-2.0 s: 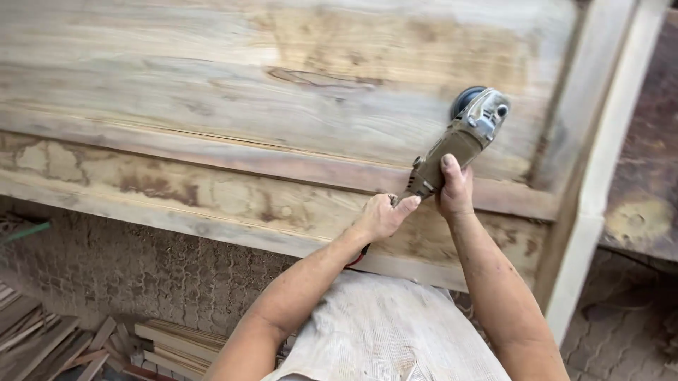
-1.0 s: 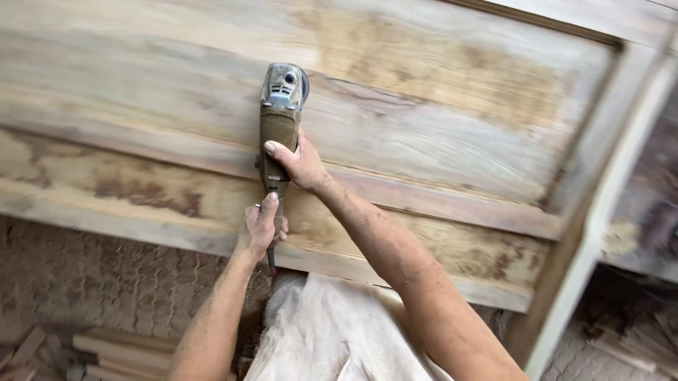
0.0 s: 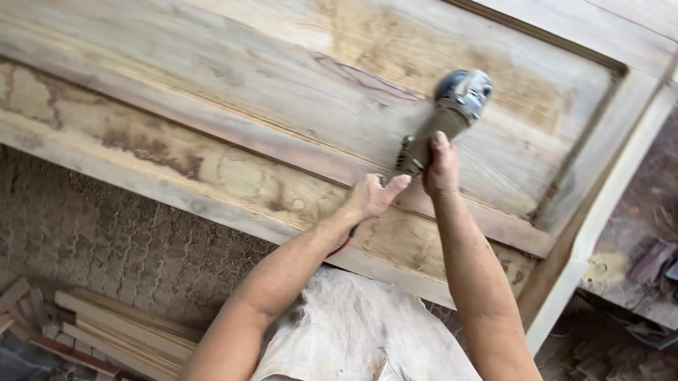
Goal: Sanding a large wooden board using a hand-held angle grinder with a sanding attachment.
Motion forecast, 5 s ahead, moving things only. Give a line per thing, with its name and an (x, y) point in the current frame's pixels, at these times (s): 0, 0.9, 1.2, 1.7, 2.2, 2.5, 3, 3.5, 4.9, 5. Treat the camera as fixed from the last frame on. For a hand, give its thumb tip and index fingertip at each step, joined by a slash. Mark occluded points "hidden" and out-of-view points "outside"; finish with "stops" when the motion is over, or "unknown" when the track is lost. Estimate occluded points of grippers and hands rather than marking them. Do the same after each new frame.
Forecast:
olive and silver angle grinder with sanding disc: (442, 127) (360, 115) (536, 168) (398, 135) (132, 74) (205, 98) (208, 87) outside (419, 47) (352, 31)
left hand: (399, 194)/(402, 198) (338, 171)/(335, 203) (496, 207)/(464, 225) (363, 187)/(347, 208) (138, 131)/(159, 160) (189, 159)/(190, 192) (195, 142)/(198, 171) (162, 50)/(191, 84) (379, 104)/(357, 136) (320, 93)/(312, 127)
right hand: (437, 136)/(428, 131) (338, 122)/(343, 115) (526, 174)/(520, 161) (396, 145)/(393, 139) (111, 89)/(123, 76) (188, 117)/(200, 109) (181, 94)/(196, 89) outside/(165, 5) (405, 57)/(407, 52) (336, 39)/(346, 28)

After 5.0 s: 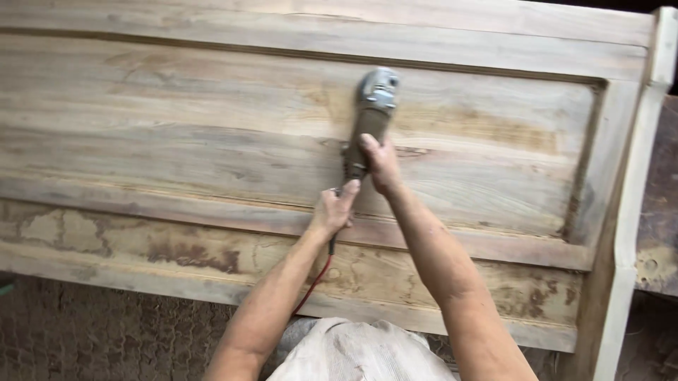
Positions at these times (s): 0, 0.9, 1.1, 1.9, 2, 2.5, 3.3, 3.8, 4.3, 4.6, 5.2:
olive and silver angle grinder with sanding disc: (370, 127) (466, 131) (571, 139) (294, 146) (264, 148) (421, 134) (425, 156) (278, 156) (500, 156) (582, 157) (495, 180)
left hand: (356, 183)/(353, 212) (440, 184)/(429, 221) (536, 186)/(509, 219) (288, 199)/(297, 233) (263, 202)/(280, 231) (400, 187)/(397, 222) (400, 209)/(393, 226) (277, 206)/(291, 231) (468, 204)/(460, 235) (552, 204)/(522, 229) (473, 231)/(474, 256)
right hand: (359, 137)/(362, 124) (451, 142)/(451, 129) (554, 147)/(548, 138) (274, 161)/(284, 148) (247, 165)/(255, 153) (407, 145)/(408, 138) (417, 166)/(418, 155) (265, 171)/(273, 168) (491, 155)/(480, 158) (566, 154)/(544, 159) (493, 189)/(479, 182)

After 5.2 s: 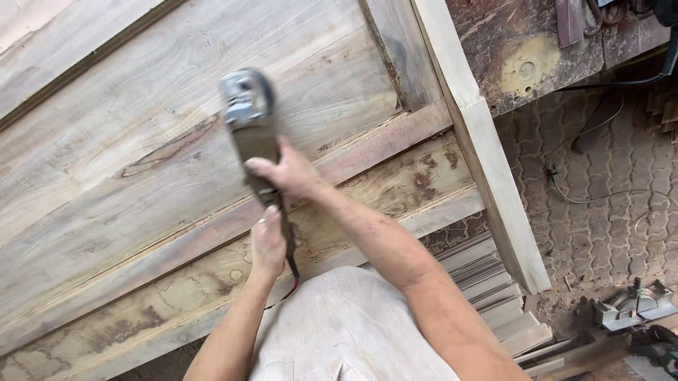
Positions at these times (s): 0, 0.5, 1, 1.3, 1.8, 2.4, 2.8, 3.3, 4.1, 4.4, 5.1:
olive and silver angle grinder with sanding disc: (255, 142) (292, 123) (75, 248) (125, 218) (124, 211) outside (39, 292) (260, 185) (130, 274) (140, 350) (223, 309)
left hand: (271, 203)/(293, 222) (297, 193)/(298, 220) (116, 297)/(147, 318) (116, 288)/(152, 302) (84, 281)/(153, 276) outside/(31, 365) (63, 342)/(101, 355) (246, 244)/(243, 270) (148, 327)/(178, 327) outside (245, 357)/(272, 374)
right hand: (235, 168)/(248, 151) (285, 141)/(285, 137) (63, 274)/(73, 253) (153, 225)/(153, 213) (156, 196)/(159, 183) outside (24, 323)/(55, 289) (244, 204)/(254, 182) (89, 332)/(118, 283) outside/(131, 363) (206, 339)/(219, 310)

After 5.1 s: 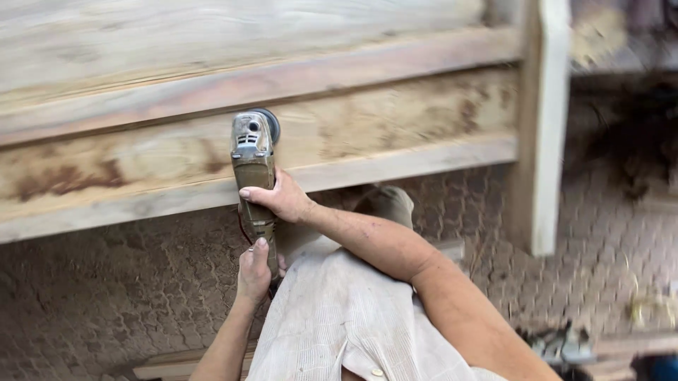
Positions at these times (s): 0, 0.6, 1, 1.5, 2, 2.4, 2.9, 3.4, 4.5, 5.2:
olive and silver angle grinder with sanding disc: (254, 178) (430, 119) (470, 85) (468, 85) (454, 116) (385, 136) (417, 132) (281, 192) (377, 146) (488, 100)
left hand: (260, 238)/(282, 265) (407, 180)/(404, 215) (448, 150)/(432, 181) (438, 149)/(428, 180) (424, 173)/(403, 198) (366, 193)/(371, 223) (393, 193)/(380, 221) (292, 254)/(299, 276) (375, 217)/(377, 220) (468, 158)/(442, 187)
right hand: (237, 196)/(248, 178) (420, 129)/(422, 121) (455, 95)/(455, 92) (454, 94)/(454, 86) (445, 122)/(444, 120) (371, 148)/(379, 131) (403, 145)/(405, 134) (261, 212)/(269, 190) (359, 160)/(356, 147) (484, 106)/(470, 104)

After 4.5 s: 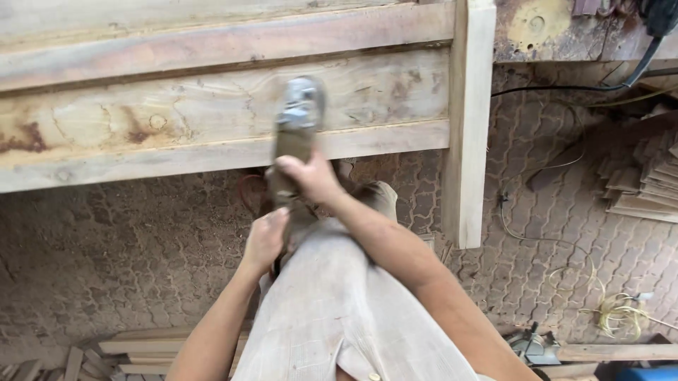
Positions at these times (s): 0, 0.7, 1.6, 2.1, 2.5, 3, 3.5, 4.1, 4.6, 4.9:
olive and silver angle grinder with sanding disc: (293, 146) (411, 110) (103, 166) (249, 169) (250, 188) (227, 191) (231, 206) (255, 224) (276, 230) (325, 180)
left hand: (286, 220)/(293, 223) (376, 171)/(357, 197) (112, 228)/(154, 252) (237, 234)/(233, 247) (269, 229)/(236, 174) (255, 216)/(230, 187) (260, 231)/(229, 204) (286, 243)/(251, 221) (301, 246)/(271, 233) (339, 207)/(316, 192)
right hand: (261, 161)/(271, 145) (412, 115)/(402, 111) (83, 189)/(106, 172) (214, 200)/(237, 160) (232, 213)/(249, 177) (270, 186)/(271, 164) (359, 143)/(364, 144) (330, 140)/(331, 138) (328, 231)/(337, 225) (314, 184)/(315, 166)

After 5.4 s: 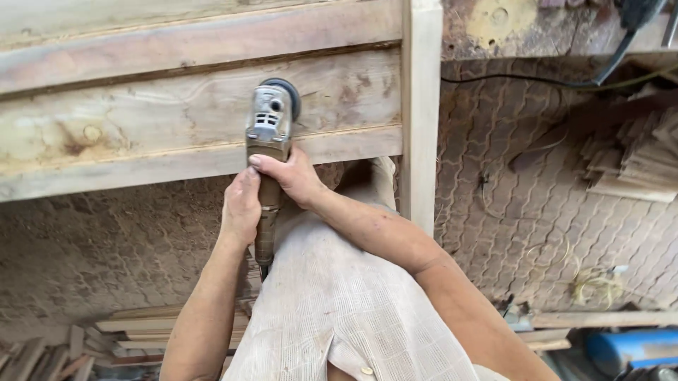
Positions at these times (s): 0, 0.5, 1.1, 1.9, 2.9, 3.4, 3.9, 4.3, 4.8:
olive and silver angle grinder with sanding disc: (268, 153) (273, 148) (328, 124) (239, 161) (363, 106) (88, 158) outside outside (219, 155)
left hand: (254, 168)/(269, 175) (255, 161)/(271, 173) (318, 130)/(320, 140) (224, 175)/(233, 174) (352, 116)/(351, 125) (41, 175)/(92, 179) outside outside/(20, 184) (189, 167)/(220, 166)
right hand: (254, 164)/(262, 150) (258, 158)/(263, 145) (314, 129)/(316, 120) (234, 166)/(237, 154) (379, 90)/(355, 108) (82, 162)/(95, 158) outside outside/(3, 166) (235, 148)/(219, 151)

